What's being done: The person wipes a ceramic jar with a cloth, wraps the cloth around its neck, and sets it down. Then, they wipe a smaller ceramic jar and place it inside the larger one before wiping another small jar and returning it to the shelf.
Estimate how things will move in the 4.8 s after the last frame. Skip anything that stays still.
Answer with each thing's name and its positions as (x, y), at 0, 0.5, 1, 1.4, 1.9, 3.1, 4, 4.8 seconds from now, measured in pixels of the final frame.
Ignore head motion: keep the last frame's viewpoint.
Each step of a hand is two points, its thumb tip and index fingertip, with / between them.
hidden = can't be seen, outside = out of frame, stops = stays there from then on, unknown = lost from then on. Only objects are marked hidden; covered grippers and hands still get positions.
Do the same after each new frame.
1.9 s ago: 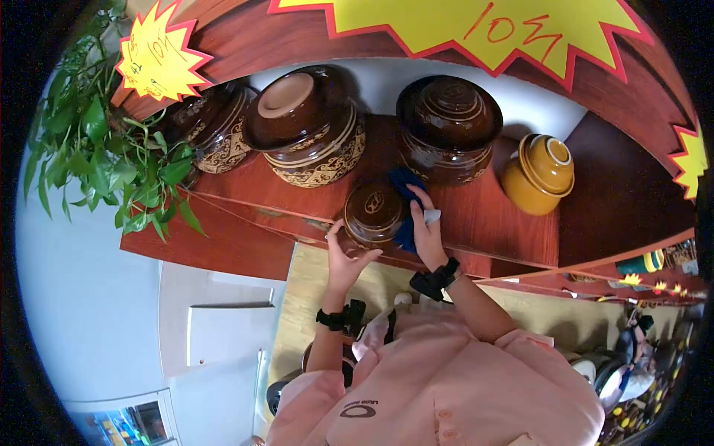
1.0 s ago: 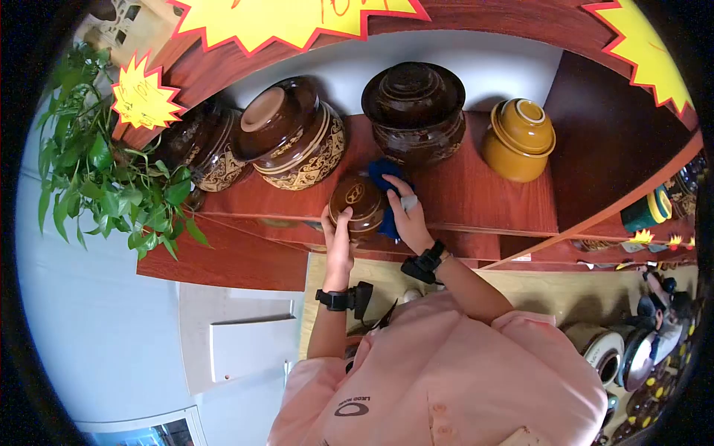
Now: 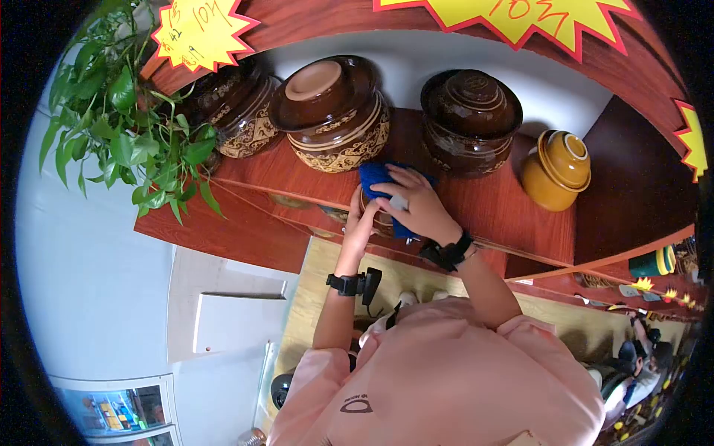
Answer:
blue cloth: (384, 184) (404, 185) (421, 195) (422, 194) (424, 197) (401, 184) (413, 188) (396, 182)
left hand: (374, 198)/(364, 184) (377, 196)/(367, 184) (377, 196)/(365, 183) (382, 204)/(358, 197) (379, 198)/(364, 183) stops
right hand: (383, 203)/(377, 186) (401, 186)/(399, 166) (424, 193)/(425, 174) (426, 193)/(427, 175) (428, 196)/(426, 178) (396, 180)/(391, 164) (411, 177)/(408, 166) (392, 212)/(385, 190)

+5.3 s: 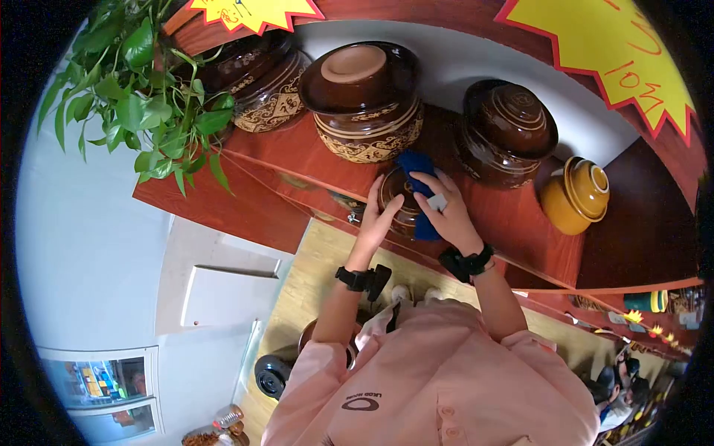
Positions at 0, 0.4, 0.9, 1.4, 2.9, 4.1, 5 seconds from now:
small brown ceramic jar: (403, 202) (411, 201) (411, 199) (414, 201) (384, 249) (325, 248) (355, 256)
blue cloth: (419, 190) (441, 193) (443, 194) (444, 195) (377, 213) (373, 227) (403, 225)
left hand: (400, 195)/(383, 176) (379, 203)/(364, 196) (397, 202)/(390, 201) (407, 199)/(391, 200) (407, 266)/(337, 229) (338, 276)/(276, 246) (350, 292)/(309, 244)
right hand: (417, 196)/(414, 173) (437, 190)/(442, 169) (442, 189)/(446, 168) (447, 188)/(445, 168) (396, 237)/(375, 217) (376, 265)/(372, 184) (393, 243)/(373, 198)

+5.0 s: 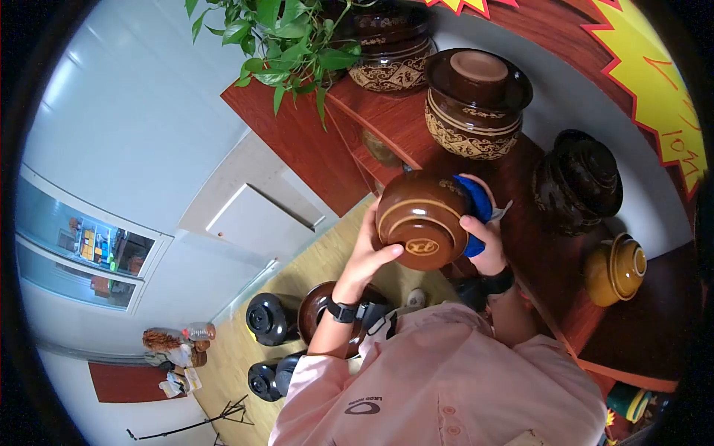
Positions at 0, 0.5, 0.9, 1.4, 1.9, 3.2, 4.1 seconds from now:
small brown ceramic jar: (423, 219) (417, 238) (406, 216) (411, 192) (418, 193) (441, 215) (495, 253)
blue cloth: (475, 210) (458, 210) (449, 197) (405, 243) (463, 198) (509, 214) (516, 209)
left hand: (404, 247)/(383, 194) (409, 265)/(394, 208) (388, 231)/(388, 200) (373, 199)/(400, 193) (396, 210)/(393, 185) (422, 248)/(436, 241) (478, 281)/(476, 220)
right hand: (463, 219)/(459, 178) (443, 217)/(446, 182) (434, 225)/(441, 185) (405, 266)/(392, 262) (444, 222)/(460, 185) (505, 207)/(513, 186) (499, 299)/(538, 242)

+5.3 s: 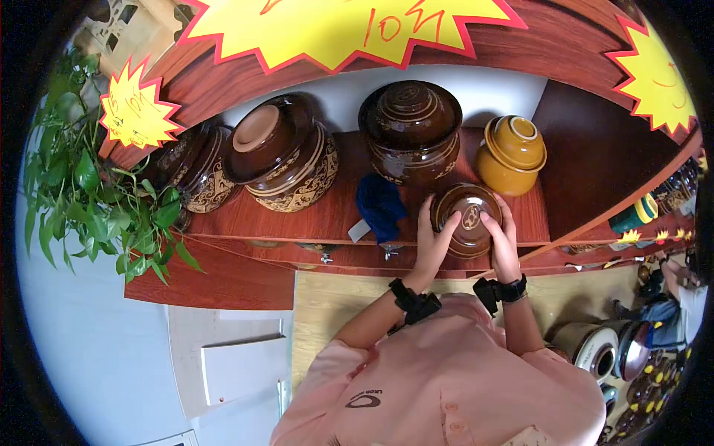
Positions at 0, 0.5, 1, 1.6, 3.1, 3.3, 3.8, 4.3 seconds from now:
small brown ceramic jar: (466, 220) (462, 215) (461, 213) (460, 213) (463, 210) (462, 211) (469, 208) (470, 202)
left hand: (456, 213)/(434, 196) (449, 205)/(437, 193) (450, 203)/(436, 191) (449, 202)/(433, 190) (468, 248)/(428, 188) (465, 250)/(429, 187) (467, 246)/(434, 187) (466, 241)/(431, 187)
right hand: (485, 213)/(493, 194) (480, 200)/(485, 189) (480, 194)/(484, 187) (489, 196)/(489, 192) (500, 202)/(503, 192) (476, 250)/(498, 194) (476, 245)/(503, 192) (475, 238)/(505, 191)

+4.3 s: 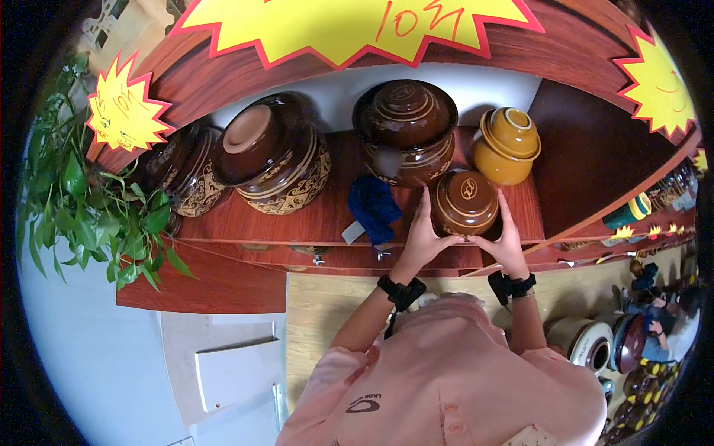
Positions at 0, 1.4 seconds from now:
left hand: (462, 240)/(425, 187) (412, 165)/(365, 150)
right hand: (471, 238)/(500, 190) (439, 208)/(444, 168)

